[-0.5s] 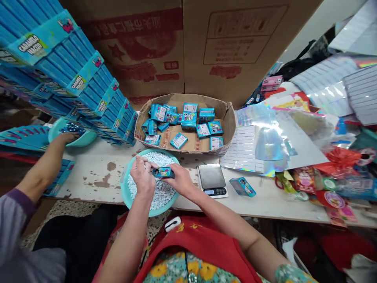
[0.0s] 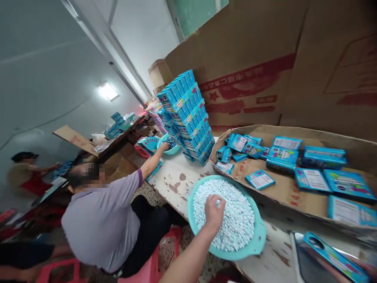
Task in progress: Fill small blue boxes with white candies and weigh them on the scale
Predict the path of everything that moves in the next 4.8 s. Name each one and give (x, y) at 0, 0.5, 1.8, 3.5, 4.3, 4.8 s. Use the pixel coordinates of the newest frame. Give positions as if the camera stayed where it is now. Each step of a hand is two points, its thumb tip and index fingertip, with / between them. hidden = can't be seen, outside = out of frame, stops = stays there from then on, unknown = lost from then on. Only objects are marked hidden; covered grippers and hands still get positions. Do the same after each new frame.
small blue candy box: (276, 228) (333, 260) (344, 257) (189, 174) stops
small blue candy box: outside outside outside outside (344, 261) (344, 261)
left hand: (225, 201)/(227, 204) (228, 202)/(229, 203) (347, 270)/(348, 252) (196, 175)/(191, 168) (243, 203)/(238, 199) (242, 205)/(238, 199)

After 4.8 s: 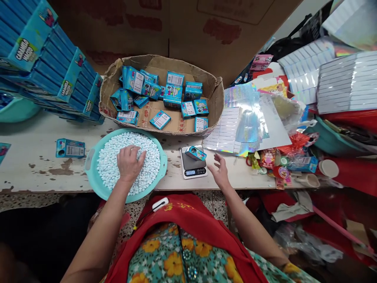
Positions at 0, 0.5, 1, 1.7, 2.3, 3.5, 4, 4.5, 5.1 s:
small blue candy box: (196, 153) (193, 153) (64, 137) (82, 141) stops
small blue candy box: (160, 120) (160, 120) (160, 120) (169, 122) (153, 153) (129, 157) (127, 155) (127, 158) (148, 157)
left hand: (144, 153)/(140, 149) (147, 154)/(142, 143) (68, 140)/(46, 136) (110, 157)/(108, 149) (126, 147)/(126, 149) (81, 138)/(93, 147) (74, 135)/(90, 144) (68, 142)/(90, 149) (137, 147)/(133, 145)
right hand: (207, 164)/(215, 154) (190, 157)/(195, 152) (158, 114)/(164, 106) (167, 126)/(163, 117) (146, 156)/(151, 148) (119, 167)/(120, 155) (116, 165)/(117, 153) (120, 166)/(122, 154) (141, 163)/(146, 152)

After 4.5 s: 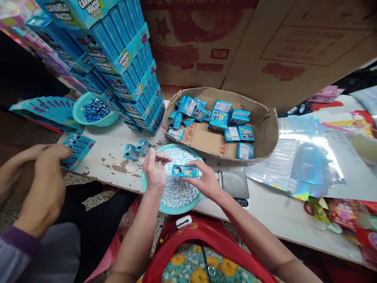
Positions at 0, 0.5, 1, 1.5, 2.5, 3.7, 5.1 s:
small blue candy box: (184, 171) (200, 174) (190, 174) (181, 175) (185, 169) (209, 172) (244, 183)
left hand: (157, 151)/(166, 158) (186, 162)/(182, 159) (168, 155)/(168, 159) (160, 152)/(163, 160) unknown
right hand: (183, 178)/(186, 168) (199, 179)/(203, 170) (189, 180)/(192, 171) (176, 180)/(178, 171) (178, 177)/(181, 166) (207, 181)/(210, 169) unknown

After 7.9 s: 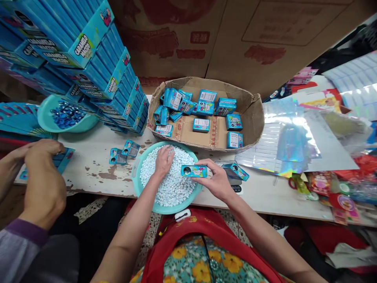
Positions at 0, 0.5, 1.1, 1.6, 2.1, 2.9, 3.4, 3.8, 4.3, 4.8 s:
small blue candy box: (236, 171) (236, 171) (236, 171) (236, 171) (236, 171) (236, 171) (236, 171) (236, 171) (232, 166) (190, 164)
small blue candy box: (194, 171) (193, 167) (175, 172) (175, 168) (175, 167) (188, 172) (268, 184) (264, 184) stops
left hand: (173, 151)/(174, 150) (168, 156)/(167, 159) (151, 154)/(155, 160) (153, 148)/(157, 156) (153, 147)/(157, 154) (152, 147)/(153, 153) (173, 161)/(171, 159) (177, 165)/(173, 161) (188, 159)/(190, 157) (180, 162)/(179, 155)
right hand: (192, 177)/(196, 165) (190, 173)/(193, 164) (171, 179)/(173, 167) (171, 175)/(173, 165) (171, 173)/(172, 164) (191, 180)/(194, 167) (270, 185)/(279, 184) (262, 187)/(279, 182) (230, 173)/(234, 164) (190, 171)/(194, 162)

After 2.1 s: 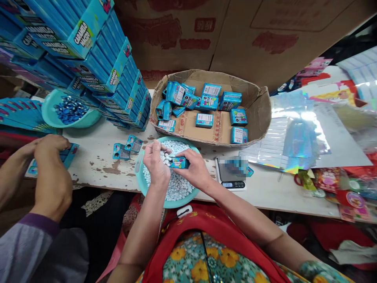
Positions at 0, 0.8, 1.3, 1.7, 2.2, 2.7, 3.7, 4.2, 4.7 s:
small blue candy box: (240, 167) (240, 167) (240, 167) (240, 167) (236, 162) (193, 159) (147, 155) (124, 153) (124, 153)
small blue candy box: (178, 163) (192, 168) (273, 181) (269, 181) (268, 183) (268, 183) (267, 179) (237, 167) (237, 166)
left hand: (156, 142)/(160, 149) (155, 142)/(156, 148) (176, 157)/(174, 155) (180, 161)/(176, 157) (192, 155)/(193, 153) (183, 157)/(183, 151) unknown
right hand: (174, 169)/(176, 160) (195, 175)/(198, 163) (275, 182)/(285, 181) (267, 184)/(285, 179) (235, 169)/(239, 160) (194, 167)/(197, 158) (266, 180)/(274, 179) (237, 171)/(245, 160) (273, 175)/(267, 169)

